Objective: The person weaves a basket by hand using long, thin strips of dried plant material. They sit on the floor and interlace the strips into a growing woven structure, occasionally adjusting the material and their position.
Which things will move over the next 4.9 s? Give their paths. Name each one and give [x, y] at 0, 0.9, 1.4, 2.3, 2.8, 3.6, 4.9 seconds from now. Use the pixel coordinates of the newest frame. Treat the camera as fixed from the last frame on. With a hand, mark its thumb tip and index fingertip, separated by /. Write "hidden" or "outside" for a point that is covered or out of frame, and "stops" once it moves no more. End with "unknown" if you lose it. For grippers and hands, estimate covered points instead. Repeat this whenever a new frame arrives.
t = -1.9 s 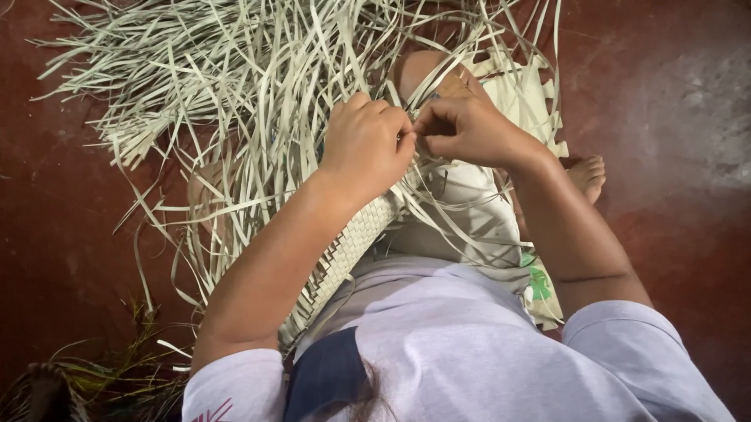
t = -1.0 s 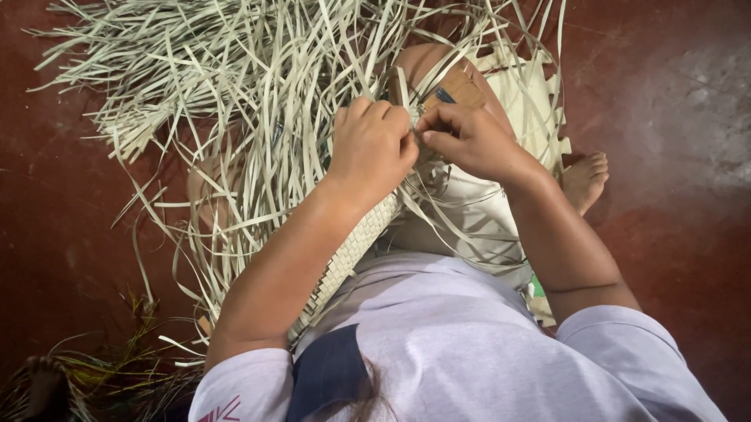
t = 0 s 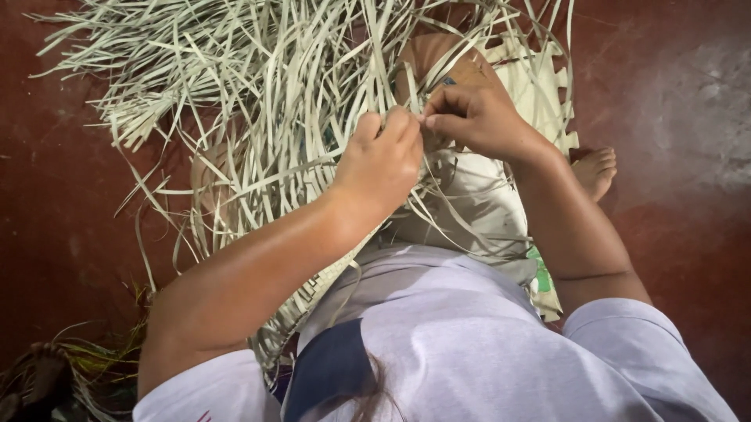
left hand: [413, 135]/[413, 137] [428, 122]/[416, 129] [426, 121]/[413, 140] [408, 119]/[414, 129] [377, 163]/[381, 155] [376, 157]/[380, 141] [372, 126]/[366, 144]
right hand: [423, 126]/[420, 122] [428, 122]/[429, 125] [427, 124]/[430, 126] [423, 132]/[423, 127] [426, 131]/[426, 126] [432, 145]/[425, 123] [436, 130]/[420, 123]

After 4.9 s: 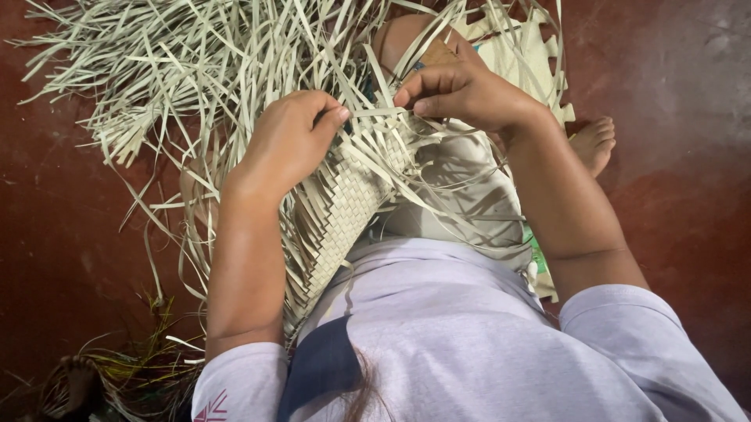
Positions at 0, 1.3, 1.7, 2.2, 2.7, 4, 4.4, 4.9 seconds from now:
left hand: [345, 113]/[342, 132] [268, 73]/[260, 105] [273, 130]/[264, 151] [362, 105]/[361, 119] [398, 103]/[387, 104] [400, 98]/[394, 108] [398, 98]/[388, 110] [398, 105]/[395, 115]
right hand: [415, 110]/[398, 104] [404, 106]/[407, 115] [409, 114]/[405, 109] [404, 107]/[401, 108] [408, 110]/[406, 109] [405, 104]/[414, 86] [416, 122]/[420, 115] [411, 56]/[399, 56]

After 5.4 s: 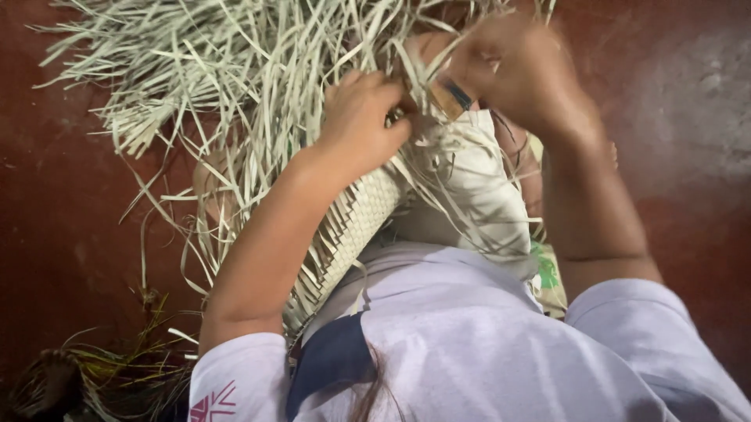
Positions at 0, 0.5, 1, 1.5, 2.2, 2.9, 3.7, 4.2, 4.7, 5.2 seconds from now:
left hand: [416, 118]/[414, 114] [382, 129]/[381, 130] [383, 142]/[381, 140] [377, 140]/[371, 150] [375, 136]/[377, 144] [375, 142]/[380, 139] [382, 131]/[378, 133] [381, 131]/[377, 134] [393, 128]/[384, 127] [386, 134]/[380, 132]
right hand: [438, 95]/[443, 96] [414, 115]/[431, 118] [411, 112]/[441, 112] [411, 112]/[429, 113] [415, 103]/[429, 109] [384, 140]/[398, 127] [438, 136]/[441, 125] [404, 150]/[426, 142] [431, 19]/[429, 41] [382, 95]/[395, 93]

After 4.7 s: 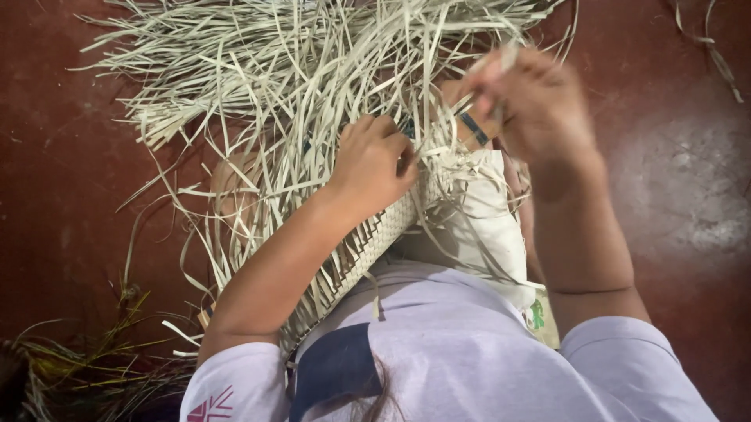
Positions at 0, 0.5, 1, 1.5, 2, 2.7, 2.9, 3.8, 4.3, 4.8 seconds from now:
left hand: [415, 161]/[407, 160] [408, 165]/[402, 163] [414, 162]/[409, 164] [412, 156]/[398, 168] [419, 159]/[414, 168] [421, 157]/[423, 162] [417, 152]/[418, 164] [422, 144]/[416, 163] [426, 138]/[417, 149] [433, 148]/[426, 162]
right hand: [473, 78]/[470, 93] [409, 132]/[419, 132] [417, 192]/[421, 182] [430, 176]/[449, 172] [440, 152]/[456, 157] [441, 129]/[442, 141] [425, 124]/[432, 133] [436, 165]/[454, 171] [435, 166]/[446, 167] [455, 102]/[451, 107]

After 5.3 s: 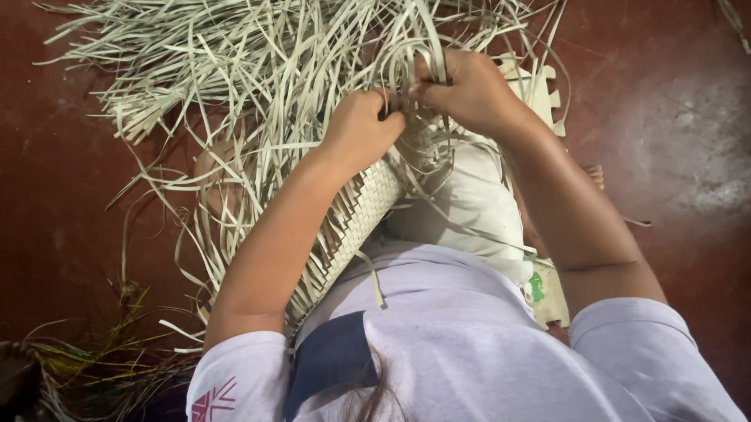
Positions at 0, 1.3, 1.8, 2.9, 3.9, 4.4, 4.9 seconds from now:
left hand: [400, 119]/[407, 127] [419, 113]/[404, 141] [424, 116]/[423, 114] [415, 117]/[414, 125] [416, 121]/[416, 111] [415, 120]/[415, 123] [424, 128]/[418, 135]
right hand: [412, 92]/[423, 100] [427, 135]/[437, 144] [447, 105]/[454, 85] [434, 79]/[436, 84] [437, 129]/[438, 121] [433, 110]/[435, 107] [437, 120]/[443, 120]

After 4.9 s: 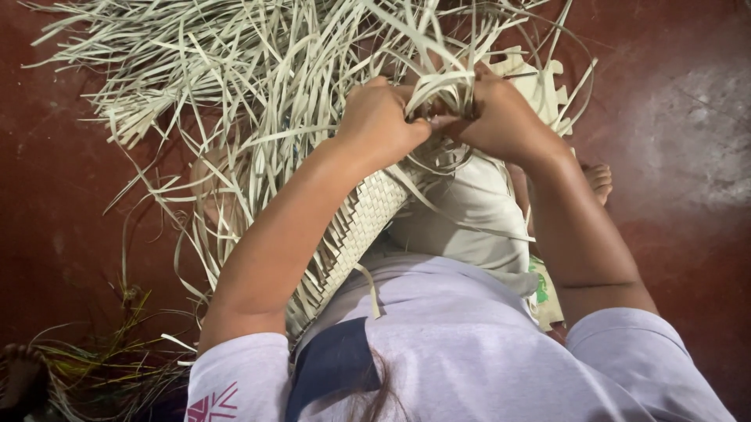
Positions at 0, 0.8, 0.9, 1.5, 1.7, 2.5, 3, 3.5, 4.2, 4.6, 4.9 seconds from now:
partly woven straw basket: [363, 212] [366, 212] [367, 212] [384, 198] [384, 201] [393, 208] [381, 211] [378, 212] stops
left hand: [424, 133]/[417, 140] [422, 126]/[419, 141] [424, 126]/[422, 142] [439, 119]/[436, 127] [443, 120]/[440, 132] [455, 134]/[442, 140] [447, 148]/[437, 158] [430, 106]/[414, 135] [406, 95]/[410, 66] [435, 143]/[434, 143] [441, 125]/[422, 133]
right hand: [437, 122]/[444, 122] [441, 84]/[441, 83] [453, 70]/[443, 76] [466, 75]/[454, 35] [443, 146]/[448, 83] [598, 167]/[590, 159] [344, 11]/outside unknown

